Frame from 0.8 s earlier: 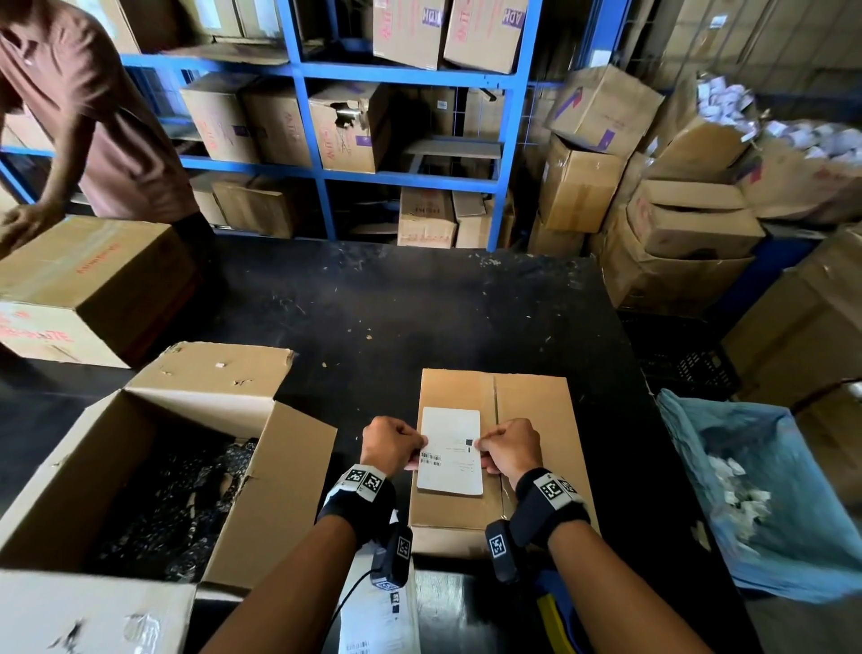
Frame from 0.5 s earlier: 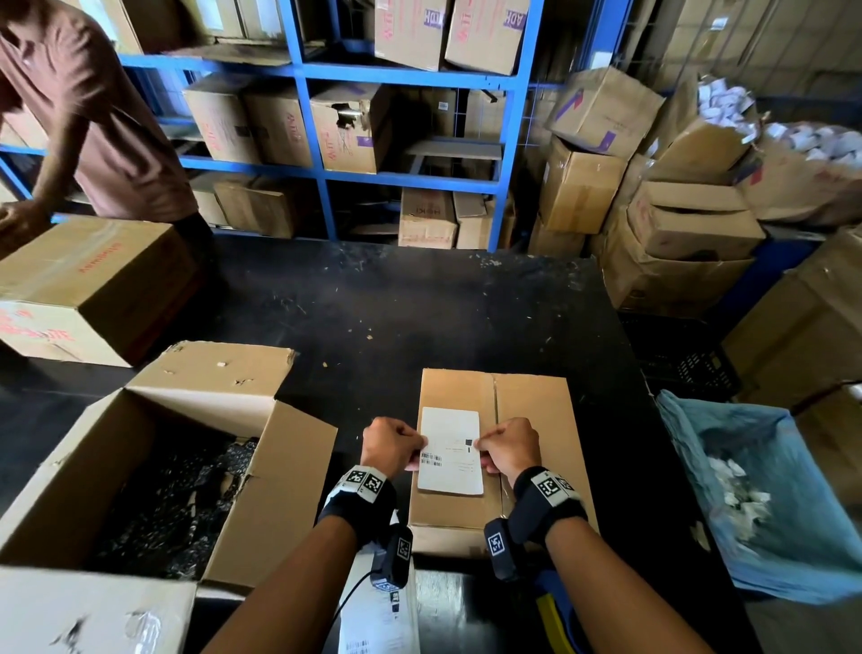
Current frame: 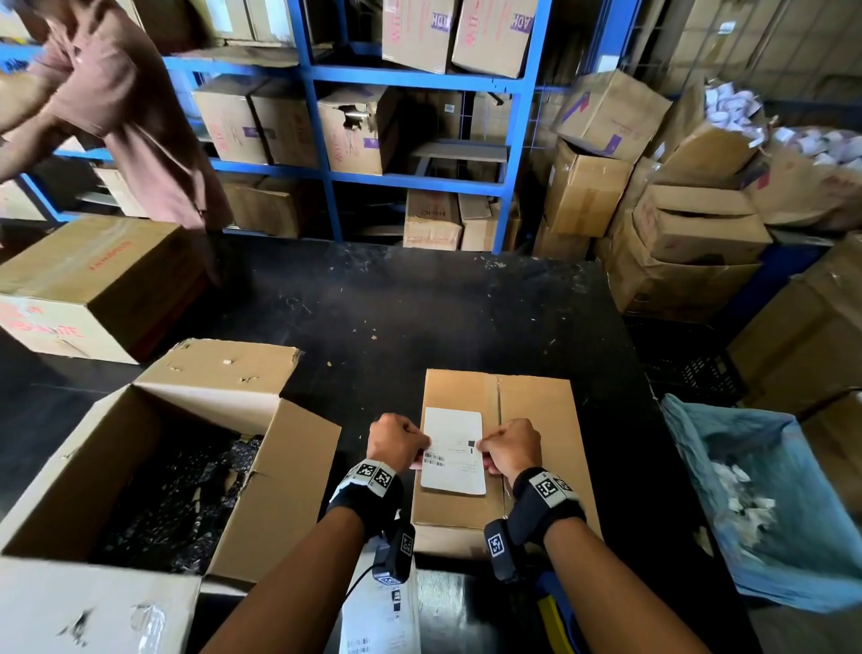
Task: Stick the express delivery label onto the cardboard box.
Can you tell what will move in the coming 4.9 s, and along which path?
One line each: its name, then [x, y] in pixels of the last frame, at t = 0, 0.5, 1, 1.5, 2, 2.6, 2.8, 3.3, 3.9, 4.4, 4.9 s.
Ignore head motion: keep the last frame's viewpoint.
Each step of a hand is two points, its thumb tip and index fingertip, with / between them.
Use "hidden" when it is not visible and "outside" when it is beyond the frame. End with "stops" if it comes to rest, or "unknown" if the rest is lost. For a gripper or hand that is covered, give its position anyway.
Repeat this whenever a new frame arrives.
left hand: [426, 444]/[422, 445] [428, 441]/[412, 448] [428, 442]/[407, 440] [455, 495]/[440, 455] [454, 501]/[441, 460] [453, 504]/[438, 462] [458, 504]/[439, 461] [459, 445]/[454, 411] [457, 506]/[440, 461] [467, 442]/[466, 413] [487, 537]/[475, 478]
right hand: [481, 446]/[485, 446] [482, 448]/[485, 448] [491, 449]/[492, 452] [458, 448]/[455, 416] [459, 446]/[462, 414] [472, 515]/[468, 474] [476, 530]/[472, 484] [476, 529]/[473, 482] [475, 530]/[472, 481] [474, 528]/[471, 480] [512, 540]/[516, 475]

